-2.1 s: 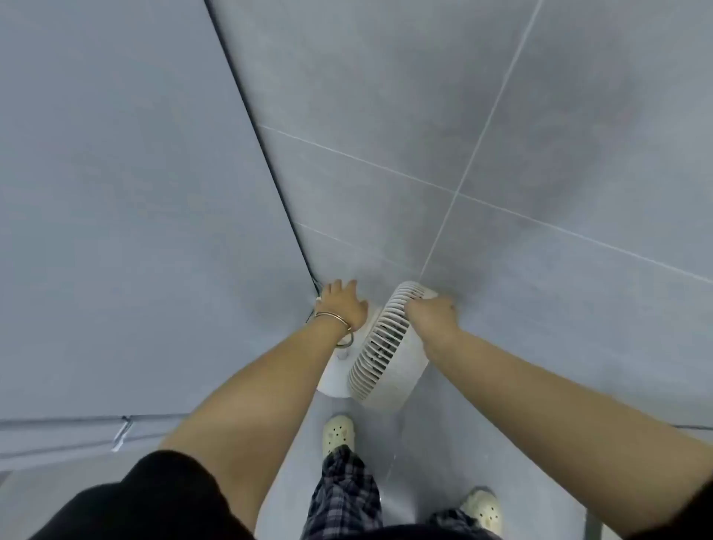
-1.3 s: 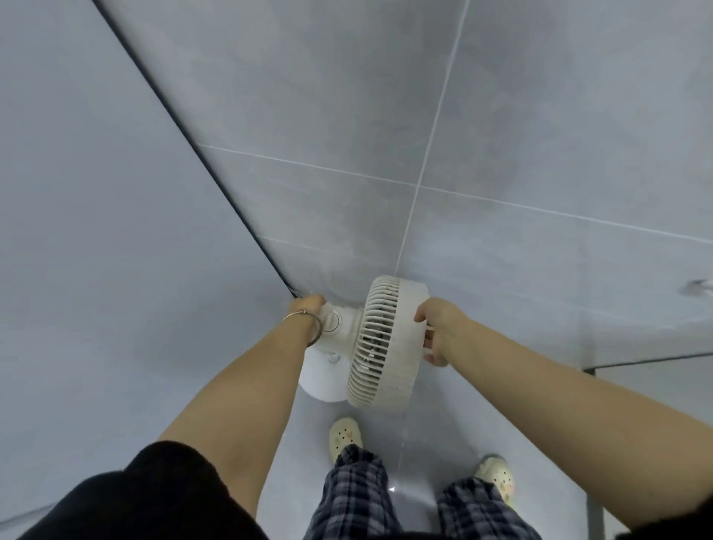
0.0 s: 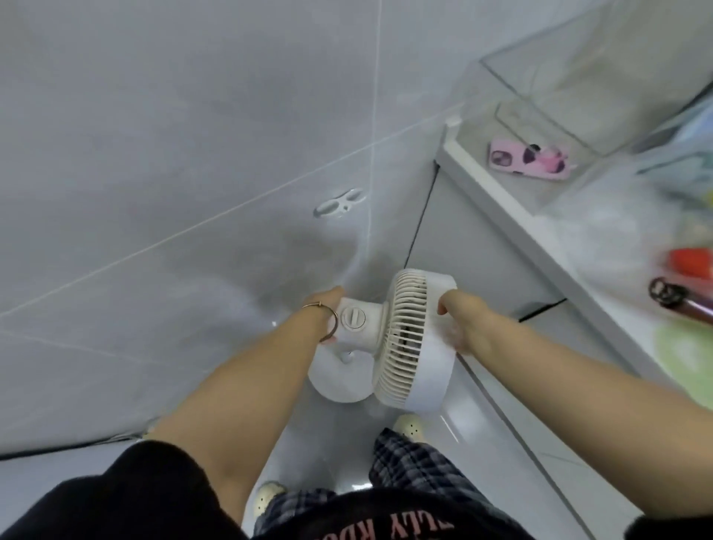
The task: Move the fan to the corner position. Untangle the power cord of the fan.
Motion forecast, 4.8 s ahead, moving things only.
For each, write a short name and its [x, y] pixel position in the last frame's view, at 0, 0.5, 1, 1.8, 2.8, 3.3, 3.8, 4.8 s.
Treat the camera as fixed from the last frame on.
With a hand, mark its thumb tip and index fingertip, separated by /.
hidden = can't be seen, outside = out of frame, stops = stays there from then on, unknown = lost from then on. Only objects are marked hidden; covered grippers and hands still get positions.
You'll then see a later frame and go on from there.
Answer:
white pedestal fan: [383, 338] [458, 333] [470, 340] [500, 344] [446, 317] stops
white power cord with plug: hidden hidden hidden [422, 294] [434, 312] [426, 313] [364, 308] [358, 336]
left hand: [344, 294]/[344, 306] [445, 279]/[439, 287] [460, 288]/[453, 286] [408, 284]/[412, 287] [367, 318]/[373, 316] [371, 319]/[376, 316] [357, 322]/[358, 315] [337, 326]/[354, 327]
right hand: [440, 314]/[439, 310] [521, 338]/[521, 337] [536, 347]/[534, 343] [449, 310]/[480, 282] [398, 328]/[402, 294] [395, 311]/[396, 301] [376, 294]/[374, 302] [371, 321]/[367, 307]

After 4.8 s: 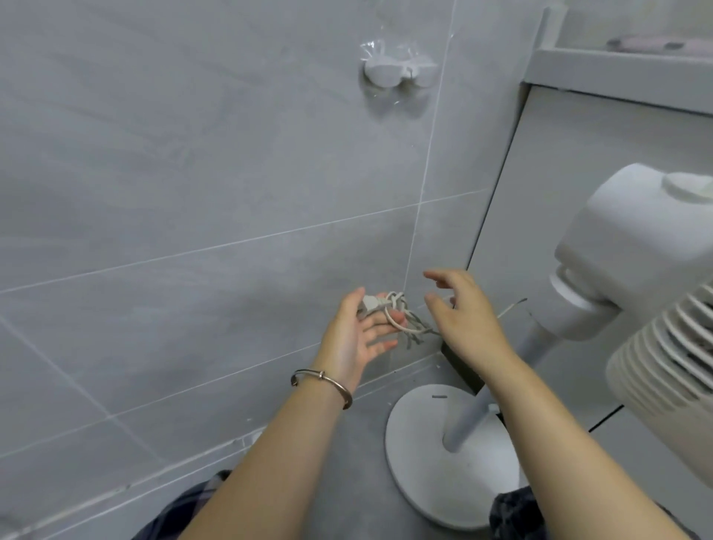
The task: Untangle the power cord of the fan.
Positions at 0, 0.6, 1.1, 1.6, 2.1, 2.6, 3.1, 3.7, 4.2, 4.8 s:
white power cord with plug: [402, 315] [419, 321] [427, 313] [437, 309] [434, 308] [440, 320] [434, 329] [422, 316] [416, 311] [417, 308]
left hand: [364, 288]/[396, 299] [390, 290]/[406, 300] [400, 279]/[414, 292] [399, 318]/[405, 293] [424, 327]/[421, 312] [401, 305]/[400, 305] [404, 318]/[420, 319] [404, 323]/[413, 313] [397, 313]/[405, 304] [399, 313]/[406, 303]
right hand: [428, 291]/[420, 269] [412, 300]/[402, 302] [424, 292]/[421, 296] [438, 290]/[433, 289] [433, 292]/[431, 284] [435, 285]/[427, 279] [423, 297]/[419, 292] [421, 304]/[420, 291] [431, 303]/[419, 296] [446, 320]/[432, 323]

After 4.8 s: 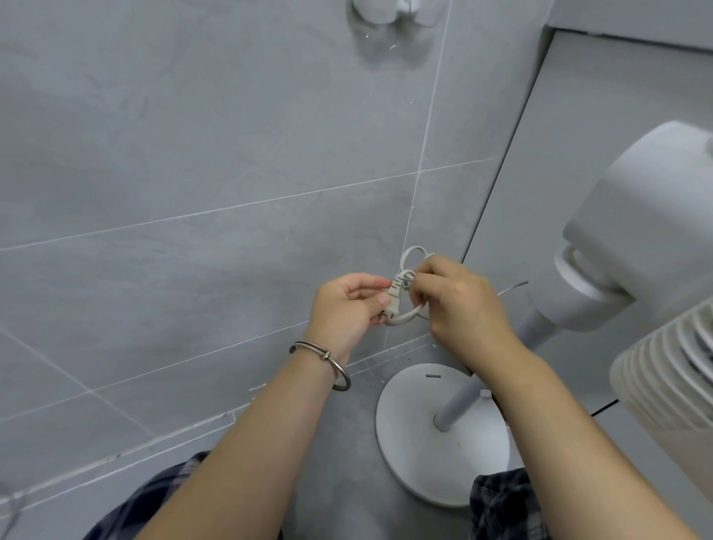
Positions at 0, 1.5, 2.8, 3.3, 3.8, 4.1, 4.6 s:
white power cord with plug: [408, 289] [407, 334] [396, 317] [398, 327] [404, 329] [410, 328] [397, 322]
left hand: [387, 295]/[394, 284] [402, 324]/[402, 322] [387, 289]/[383, 293] [381, 280]/[378, 288] [369, 284]/[375, 291] [376, 283]/[381, 289] [365, 280]/[370, 286]
right hand: [439, 303]/[423, 307] [403, 294]/[402, 288] [417, 295]/[419, 297] [424, 292]/[423, 294] [419, 283]/[428, 289] [439, 262]/[442, 271] [431, 275]/[435, 273]

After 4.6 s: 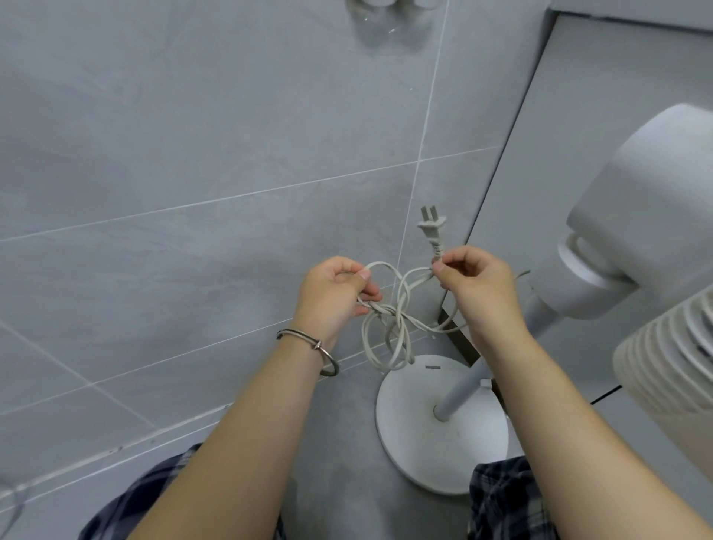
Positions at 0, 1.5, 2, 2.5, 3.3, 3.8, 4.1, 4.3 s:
white power cord with plug: [398, 312] [387, 303] [386, 305] [386, 316] [388, 298] [406, 304] [412, 297] [409, 294]
left hand: [365, 270]/[370, 276] [352, 273]/[355, 278] [355, 262]/[361, 271] [378, 261]/[381, 281] [347, 264]/[354, 274] [375, 296]/[396, 291] [417, 310]/[401, 294] [394, 303]/[394, 305]
right hand: [432, 264]/[435, 262] [426, 270]/[429, 252] [431, 258]/[425, 236] [392, 307]/[405, 314] [434, 291]/[429, 283] [431, 265]/[433, 258] [436, 260]/[432, 257] [449, 265]/[434, 261]

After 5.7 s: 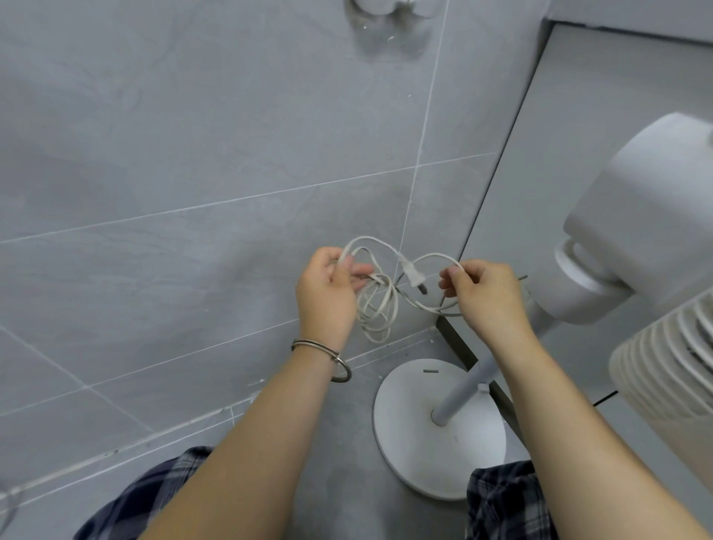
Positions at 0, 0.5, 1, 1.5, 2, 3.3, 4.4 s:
white power cord with plug: [388, 287] [378, 301] [372, 321] [375, 314] [374, 312] [404, 310] [398, 321]
left hand: [344, 257]/[355, 262] [312, 281]/[330, 269] [326, 290]/[340, 278] [366, 274]/[375, 299] [368, 268]/[366, 294] [365, 291]/[376, 313] [338, 317]/[341, 305]
right hand: [454, 265]/[437, 276] [471, 281]/[449, 258] [389, 349]/[375, 314] [401, 291]/[390, 290] [418, 293]/[404, 291] [476, 272]/[458, 276] [455, 244]/[458, 249]

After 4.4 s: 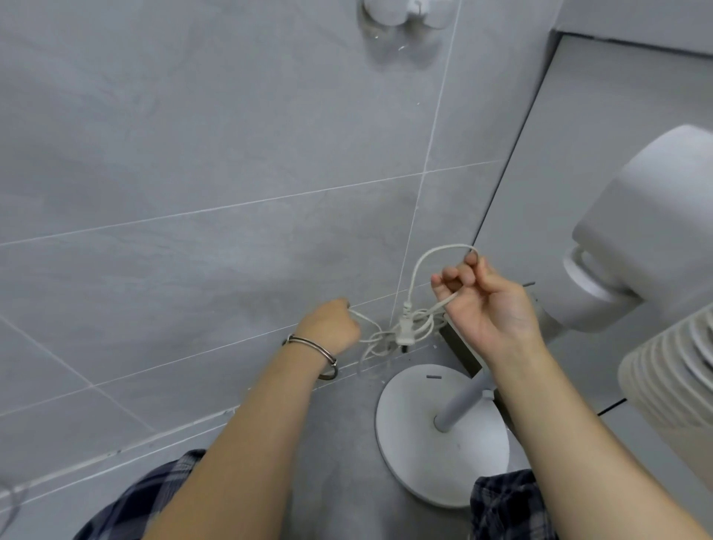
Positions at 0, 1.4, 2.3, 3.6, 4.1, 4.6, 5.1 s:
white power cord with plug: [404, 326] [395, 334] [388, 323] [388, 334] [391, 335] [385, 316] [391, 315]
left hand: [344, 321]/[347, 309] [400, 293]/[408, 327] [381, 286]/[387, 289] [364, 317]/[370, 331] [370, 293]/[374, 342] [371, 293]/[386, 313] [377, 292]/[392, 307]
right hand: [463, 251]/[466, 256] [401, 313]/[418, 325] [415, 300]/[416, 306] [467, 261]/[457, 271] [509, 261]/[496, 259] [513, 266]/[503, 261] [468, 264]/[462, 257]

